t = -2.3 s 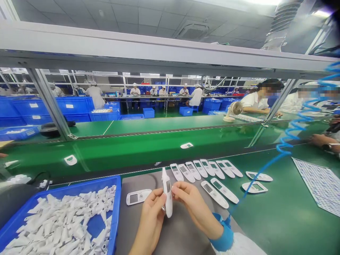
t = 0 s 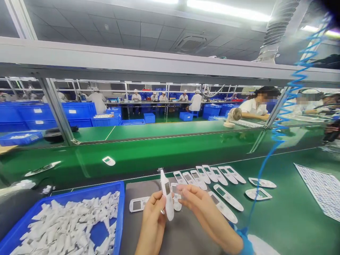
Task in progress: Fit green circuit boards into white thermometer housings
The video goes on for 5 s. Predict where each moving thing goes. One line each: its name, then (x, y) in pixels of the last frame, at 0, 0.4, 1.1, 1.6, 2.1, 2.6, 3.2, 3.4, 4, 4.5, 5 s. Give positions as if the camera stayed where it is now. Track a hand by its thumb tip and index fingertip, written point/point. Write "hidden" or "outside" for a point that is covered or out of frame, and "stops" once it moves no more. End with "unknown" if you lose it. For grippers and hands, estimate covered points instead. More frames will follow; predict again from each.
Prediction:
white thermometer with green circuit board: (167, 196) (174, 198) (176, 200) (176, 201) (184, 211) (171, 202) (167, 200) (164, 208) (167, 207) (167, 205) (169, 204)
left hand: (166, 195)/(167, 190) (174, 198)/(174, 195) (177, 202)/(174, 201) (178, 203)/(173, 202) (180, 204)/(186, 203) (168, 197)/(171, 201) (162, 192)/(162, 199) (163, 193)/(159, 188) (166, 193)/(163, 186) (167, 194)/(162, 186) (170, 198)/(159, 193)
right hand: (183, 188)/(179, 192) (181, 193)/(183, 204) (182, 193)/(186, 204) (181, 195)/(183, 192) (186, 189)/(191, 203) (178, 202)/(172, 193) (175, 211)/(168, 203) (175, 216)/(167, 209) (169, 223)/(166, 219) (170, 223)/(168, 219) (172, 210)/(167, 204)

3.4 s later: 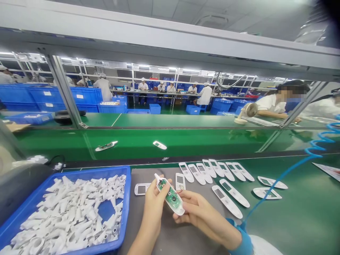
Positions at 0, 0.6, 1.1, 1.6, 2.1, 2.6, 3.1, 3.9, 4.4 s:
white thermometer with green circuit board: (170, 196) (173, 195) (173, 193) (174, 192) (174, 191) (176, 192) (176, 194) (177, 196) (175, 189)
left hand: (170, 181)/(164, 176) (173, 182)/(169, 174) (173, 183)/(168, 175) (177, 187)/(165, 181) (176, 185)/(165, 180) (179, 188)/(172, 178) (180, 189)/(175, 181) (177, 184)/(174, 180) (177, 185)/(174, 177)
right hand: (182, 204)/(173, 196) (175, 210)/(171, 206) (176, 210)/(173, 206) (178, 199)/(173, 192) (178, 198)/(174, 193) (183, 191)/(178, 193) (183, 193)/(179, 197) (182, 190)/(177, 201) (183, 201)/(179, 195)

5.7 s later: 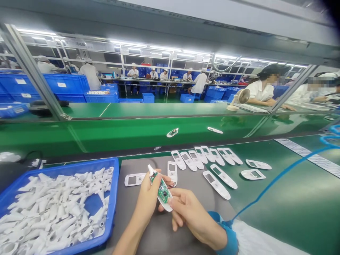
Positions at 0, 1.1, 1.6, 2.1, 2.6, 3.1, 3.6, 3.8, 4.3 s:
white thermometer with green circuit board: (161, 189) hidden hidden hidden (165, 192) (170, 195) (172, 193) (177, 196) (178, 195)
white thermometer housing shell: (215, 130) hidden hidden (202, 139) (189, 189) (196, 190) stops

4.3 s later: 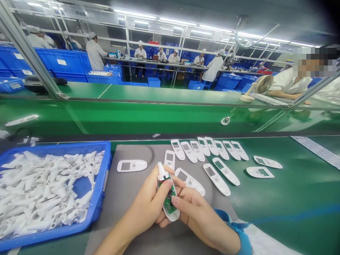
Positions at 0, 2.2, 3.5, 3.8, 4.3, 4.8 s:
white thermometer with green circuit board: (168, 193) hidden (194, 117) stops
white thermometer housing shell: (169, 162) (169, 162) (164, 165) (162, 165) stops
left hand: (173, 178)/(175, 174) (164, 174)/(165, 174) (160, 190)/(164, 184) stops

